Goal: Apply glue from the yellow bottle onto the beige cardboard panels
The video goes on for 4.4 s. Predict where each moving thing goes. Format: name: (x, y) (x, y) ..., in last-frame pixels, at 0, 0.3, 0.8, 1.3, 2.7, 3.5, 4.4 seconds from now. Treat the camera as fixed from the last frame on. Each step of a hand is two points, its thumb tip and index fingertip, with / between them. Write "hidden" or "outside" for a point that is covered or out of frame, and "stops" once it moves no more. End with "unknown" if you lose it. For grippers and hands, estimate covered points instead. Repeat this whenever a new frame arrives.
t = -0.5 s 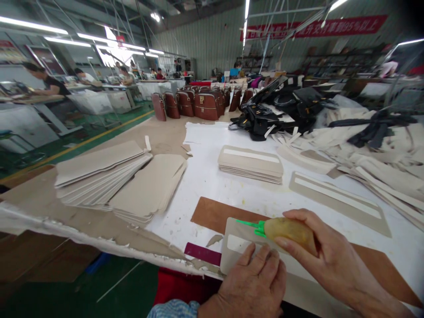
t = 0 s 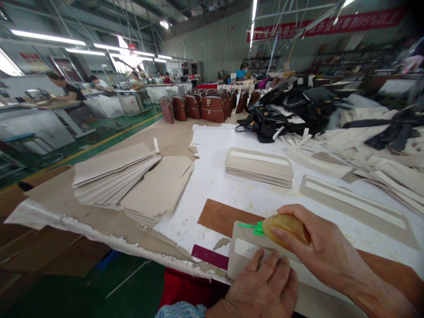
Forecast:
yellow glue bottle with green nozzle: (282, 230) (274, 221) (265, 215) (264, 214) (275, 215) (318, 227) (300, 223)
left hand: (305, 311)/(294, 271) (298, 296)/(294, 273) (296, 296)/(293, 271) (297, 297)/(293, 272) (298, 302)/(292, 271) (299, 311)/(292, 270) (303, 314)/(291, 270)
right hand: (273, 225)/(278, 219) (264, 215)/(271, 210) (262, 209)/(269, 211) (260, 208)/(268, 210) (274, 207)/(279, 208) (317, 219)/(326, 225) (295, 212)/(304, 218)

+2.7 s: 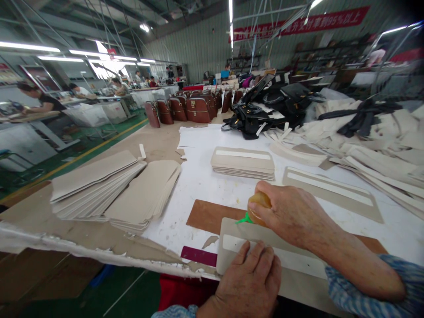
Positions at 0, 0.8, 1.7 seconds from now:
yellow glue bottle with green nozzle: (258, 208) (297, 215) (281, 213)
left hand: (284, 288)/(278, 259) (287, 296)/(278, 259) (290, 298)/(277, 259)
right hand: (256, 201)/(262, 202) (295, 207)/(303, 212) (275, 204)/(284, 208)

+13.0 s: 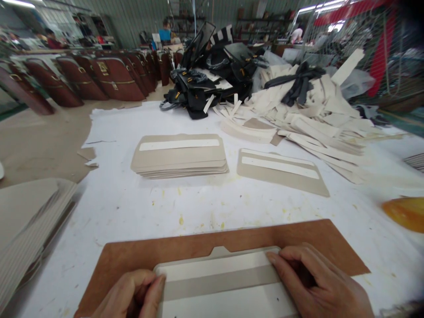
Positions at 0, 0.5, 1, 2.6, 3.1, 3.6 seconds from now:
beige cardboard panel: (222, 299) (224, 299) (227, 313) hidden (276, 171) (286, 178)
white reinforcing strip: (217, 264) (219, 261) (222, 263) hidden (281, 156) (288, 163)
right hand: (274, 257)/(279, 267) (271, 254)/(277, 270) outside/(277, 284) unknown

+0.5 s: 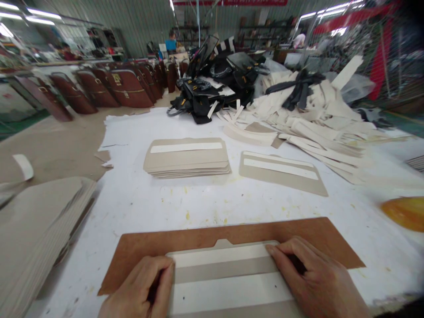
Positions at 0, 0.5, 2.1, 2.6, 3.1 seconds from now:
beige cardboard panel: (227, 290) (229, 297) hidden (276, 172) (284, 179)
white reinforcing strip: (222, 255) (225, 254) hidden (280, 157) (287, 165)
right hand: (270, 247)/(276, 263) (289, 297)/(274, 270) unknown

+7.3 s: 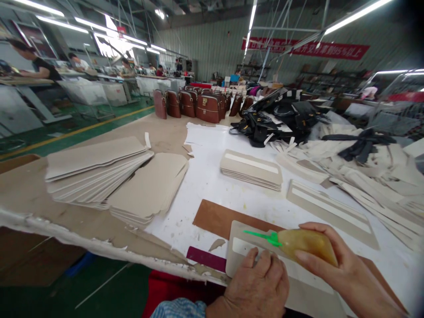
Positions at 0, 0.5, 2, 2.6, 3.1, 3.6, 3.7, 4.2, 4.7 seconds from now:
yellow glue bottle with green nozzle: (303, 246) (279, 231) (268, 215) (267, 214) (270, 214) (283, 218) (286, 219) (305, 225) (324, 232)
right hand: (296, 247)/(302, 232) (271, 226)/(281, 221) (263, 211)/(269, 210) (262, 209)/(266, 208) (266, 210)/(271, 208) (278, 213)/(283, 213) (279, 213)/(285, 213) (298, 219)/(303, 222) (314, 225)/(321, 229)

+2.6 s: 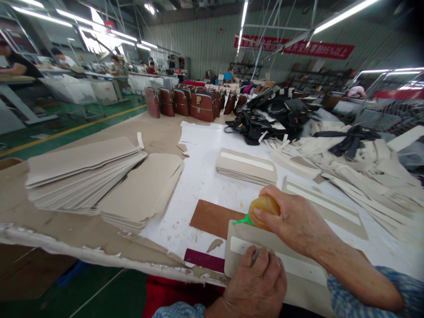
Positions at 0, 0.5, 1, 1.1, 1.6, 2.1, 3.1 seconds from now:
yellow glue bottle with green nozzle: (263, 212) (266, 212) (279, 215) (282, 216) (300, 222) (318, 227) (321, 229)
right hand: (259, 208)/(262, 206) (262, 208)/(267, 207) (274, 211)/(279, 211) (275, 211)/(280, 210) (293, 216)/(298, 218) (309, 221)/(315, 224) (313, 222)/(318, 225)

